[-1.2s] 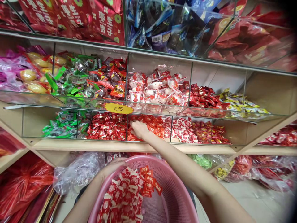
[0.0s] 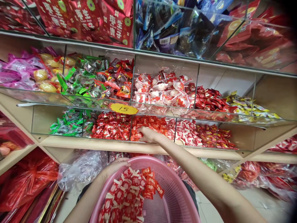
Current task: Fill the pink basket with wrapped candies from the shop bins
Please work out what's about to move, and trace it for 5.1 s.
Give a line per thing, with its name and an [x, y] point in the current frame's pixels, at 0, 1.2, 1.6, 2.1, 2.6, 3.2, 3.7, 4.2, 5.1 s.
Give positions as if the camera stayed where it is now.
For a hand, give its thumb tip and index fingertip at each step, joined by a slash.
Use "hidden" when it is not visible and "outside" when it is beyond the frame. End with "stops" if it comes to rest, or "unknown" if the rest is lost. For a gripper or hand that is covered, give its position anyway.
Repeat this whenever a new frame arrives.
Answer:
pink plastic basket: [146, 193] [145, 195] [145, 194] [145, 195] [145, 196] [145, 200] [145, 202] stops
handful of orange-red wrapped candies: hidden hidden hidden hidden hidden [152, 133] [159, 154] [163, 185] [161, 184]
right hand: [141, 141]/[138, 134] [158, 138]/[162, 137] [153, 134]/[154, 132] [153, 141]/[158, 139] [148, 139]/[151, 137] [146, 139]/[150, 138] [157, 159]/[156, 158] [166, 189]/[165, 187] [164, 188]/[164, 182]

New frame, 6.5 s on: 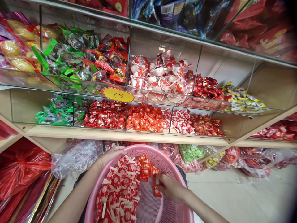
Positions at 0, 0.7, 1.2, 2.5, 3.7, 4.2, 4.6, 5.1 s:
handful of orange-red wrapped candies: [156, 188] [153, 187] [153, 173] [153, 175] [154, 172] [150, 172] [150, 172] [153, 176]
right hand: [162, 187]/[158, 187] [155, 186]/[157, 185] [159, 184]/[156, 177] [154, 182]/[155, 182] [156, 164]/[156, 158] [151, 160]/[145, 154] [149, 161]/[148, 153] [159, 183]/[159, 174]

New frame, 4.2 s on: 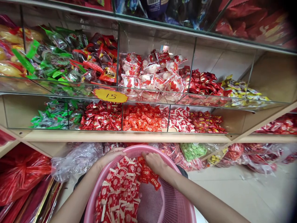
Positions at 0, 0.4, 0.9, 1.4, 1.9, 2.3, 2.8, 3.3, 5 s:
handful of orange-red wrapped candies: [149, 173] [148, 173] [152, 177] [152, 176] [152, 176] [152, 176] [154, 179] [151, 175] hidden
right hand: [150, 160]/[144, 155] [147, 162]/[146, 153] [159, 184]/[158, 175] [156, 177]/[157, 173] [153, 198]/[150, 194] [147, 194]/[141, 183] [166, 199]/[162, 198] [162, 195]/[159, 198] [134, 117]/[135, 114]

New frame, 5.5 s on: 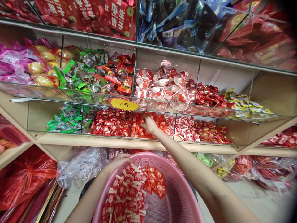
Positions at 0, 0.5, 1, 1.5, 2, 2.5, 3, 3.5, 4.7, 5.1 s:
pink plastic basket: [148, 191] [148, 191] [147, 199] [147, 201] [147, 203] [147, 202] [148, 203] [147, 204] [147, 198] [148, 196]
handful of orange-red wrapped candies: hidden [142, 120] [163, 172] [166, 197] [169, 200] [168, 200] [172, 212] [170, 201] [170, 195] [170, 195]
right hand: [142, 124]/[142, 119] [141, 122]/[140, 117] [163, 177]/[161, 175] [169, 201]/[166, 198] [170, 194]/[167, 183] [167, 198]/[166, 192] outside [175, 214]/[171, 204] [161, 145]/[163, 147] [139, 133]/[136, 130]

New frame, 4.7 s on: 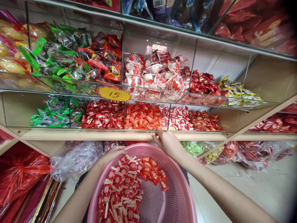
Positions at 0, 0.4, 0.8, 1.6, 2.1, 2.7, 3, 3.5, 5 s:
pink plastic basket: [142, 186] [142, 183] [142, 180] [143, 179] [143, 181] [143, 181] [143, 182] [143, 182] [142, 174]
handful of orange-red wrapped candies: hidden hidden hidden hidden [142, 112] [144, 149] [144, 157] [143, 159] [146, 158]
right hand: [155, 136]/[157, 137] [133, 125]/[129, 122] [128, 126]/[126, 128] [142, 111]/[143, 108] [141, 114]/[141, 113] [144, 151]/[141, 147] [148, 156]/[143, 156] [145, 160]/[143, 157] [148, 127]/[149, 124]

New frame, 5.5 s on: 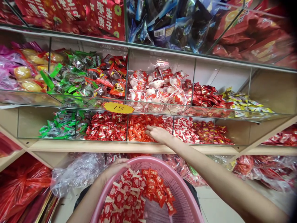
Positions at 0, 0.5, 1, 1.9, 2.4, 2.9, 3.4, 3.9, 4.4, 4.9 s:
pink plastic basket: [146, 193] [147, 195] [147, 196] [147, 197] [147, 196] [147, 200] [147, 204] [145, 204] [145, 207] [146, 210]
handful of orange-red wrapped candies: hidden hidden hidden hidden hidden [146, 132] [146, 133] [158, 145] [162, 180] [167, 180]
right hand: [150, 134]/[148, 135] [149, 134]/[149, 134] [149, 133]/[148, 133] [150, 133]/[149, 133] [150, 133]/[150, 130] [142, 136]/[146, 133] [140, 137]/[144, 134] [153, 148]/[157, 150] [169, 180]/[165, 179] [166, 182]/[168, 180]

